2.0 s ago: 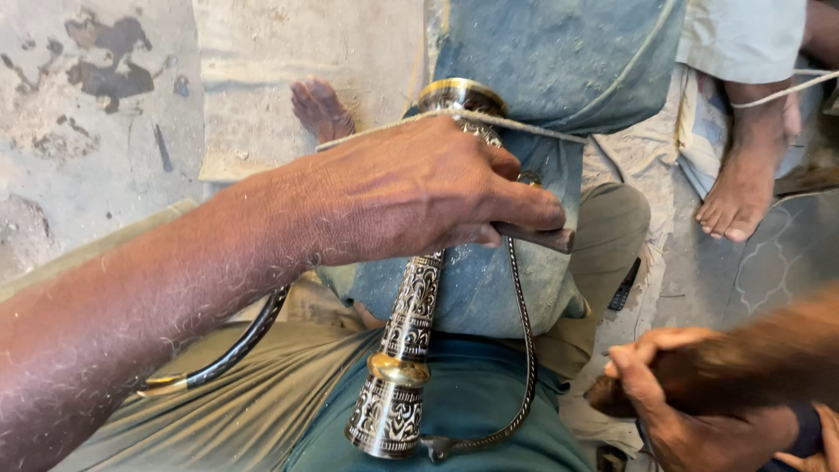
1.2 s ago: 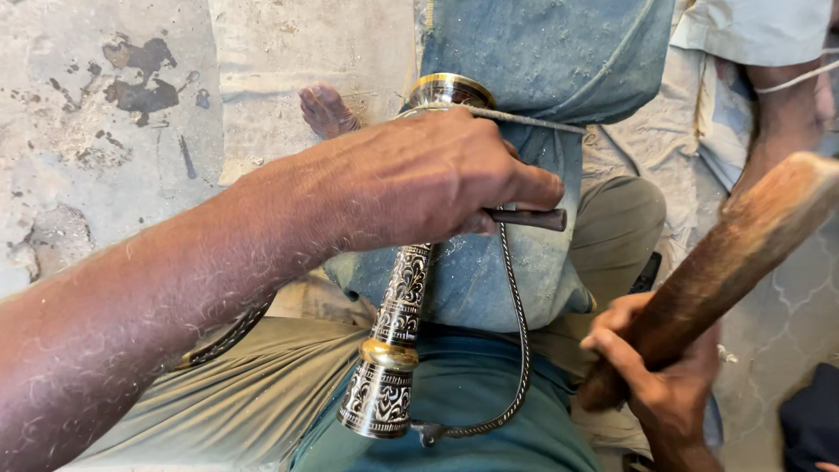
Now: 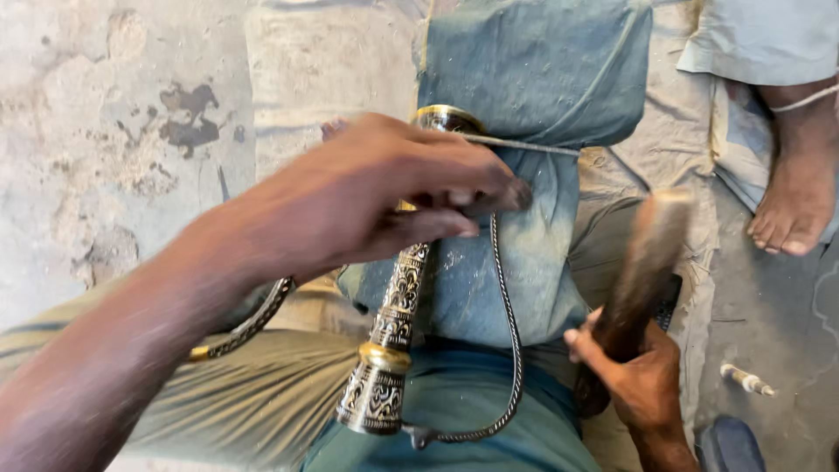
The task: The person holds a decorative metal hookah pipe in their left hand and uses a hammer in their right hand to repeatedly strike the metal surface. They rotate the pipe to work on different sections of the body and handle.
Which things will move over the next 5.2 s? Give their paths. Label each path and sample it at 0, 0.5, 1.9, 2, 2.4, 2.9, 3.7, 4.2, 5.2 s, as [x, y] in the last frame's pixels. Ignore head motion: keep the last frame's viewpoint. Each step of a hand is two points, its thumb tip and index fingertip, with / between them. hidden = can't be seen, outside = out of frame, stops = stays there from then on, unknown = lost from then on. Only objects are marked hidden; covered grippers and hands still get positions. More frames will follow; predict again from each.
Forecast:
engraved metal hookah pipe: [409, 269] [408, 233] [405, 217] [398, 213] [407, 220] [413, 221] [339, 191] [372, 206] [384, 181]
wooden hammer stick: [638, 288] [590, 285] hidden hidden hidden hidden hidden hidden [672, 212]
small metal chisel: [496, 199] [482, 456] [354, 456] [362, 448] [450, 438] [487, 446] hidden hidden [511, 103]
white rope loop: [511, 143] [511, 143] [511, 143] [511, 143] [503, 105] [481, 210] [470, 183] stops
left hand: [491, 230]/[535, 192] [468, 447]/[451, 430] [381, 459]/[367, 433] [381, 449]/[367, 425] [429, 428]/[432, 414] [451, 429]/[459, 422] [334, 417]/[332, 395] [388, 413]/[420, 408] [496, 131]/[505, 107]
right hand: [575, 335]/[591, 318] [579, 291]/[577, 291] [582, 229]/[586, 197] [536, 179]/[542, 140] [570, 109]/[575, 109] [572, 261]/[581, 228] [524, 216]/[516, 190] [511, 227]/[508, 222] [580, 277]/[605, 257]

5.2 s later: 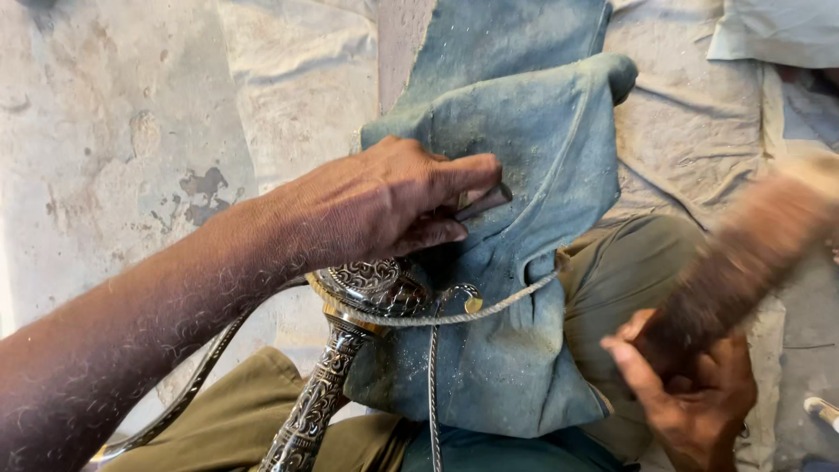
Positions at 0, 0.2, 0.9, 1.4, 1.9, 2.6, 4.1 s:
wooden hammer stick: [728, 269] [604, 289] [629, 317] [577, 320] [598, 322] [597, 330] [659, 257]
small metal chisel: [480, 203] [478, 229] [485, 233] [485, 240] [482, 243] [485, 246] [475, 220]
left hand: [467, 238]/[474, 209] [466, 249]/[499, 219] [471, 244]/[514, 220] [469, 238]/[506, 226] [466, 236]/[505, 230] [468, 247]/[509, 232] [449, 243]/[481, 213]
right hand: [615, 353]/[645, 327] [570, 402]/[588, 340] [556, 397]/[580, 359] [550, 402]/[570, 380] [557, 401]/[579, 377] [555, 400]/[573, 381] [590, 352]/[617, 313]

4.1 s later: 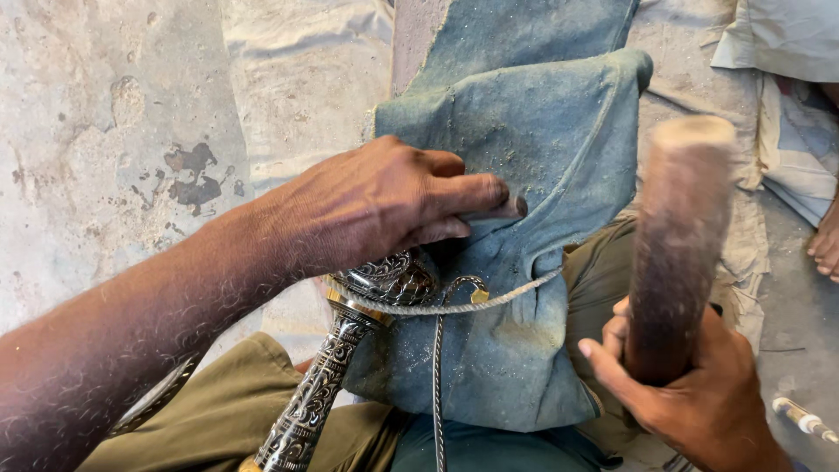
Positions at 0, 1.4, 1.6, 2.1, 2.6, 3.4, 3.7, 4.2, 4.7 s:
wooden hammer stick: [676, 256] [582, 285] [581, 292] [643, 303] [613, 304] [656, 319] [690, 273] [624, 213] [596, 208]
small metal chisel: [496, 208] [488, 221] [487, 226] [492, 234] [496, 237] [495, 240] [457, 173] [453, 178] [454, 191]
left hand: [467, 232]/[501, 201] [472, 231]/[522, 210] [468, 238]/[518, 215] [470, 246]/[513, 217] [471, 242]/[517, 221] [469, 238]/[517, 223] [463, 207]/[460, 175] [452, 222]/[471, 167] [444, 224]/[474, 175]
right hand: [597, 347]/[628, 309] [570, 348]/[595, 328] [570, 349]/[596, 330] [573, 356]/[597, 336] [572, 355]/[594, 352] [573, 351]/[596, 343] [598, 353]/[628, 314] [649, 282]/[680, 222] [647, 273]/[665, 223]

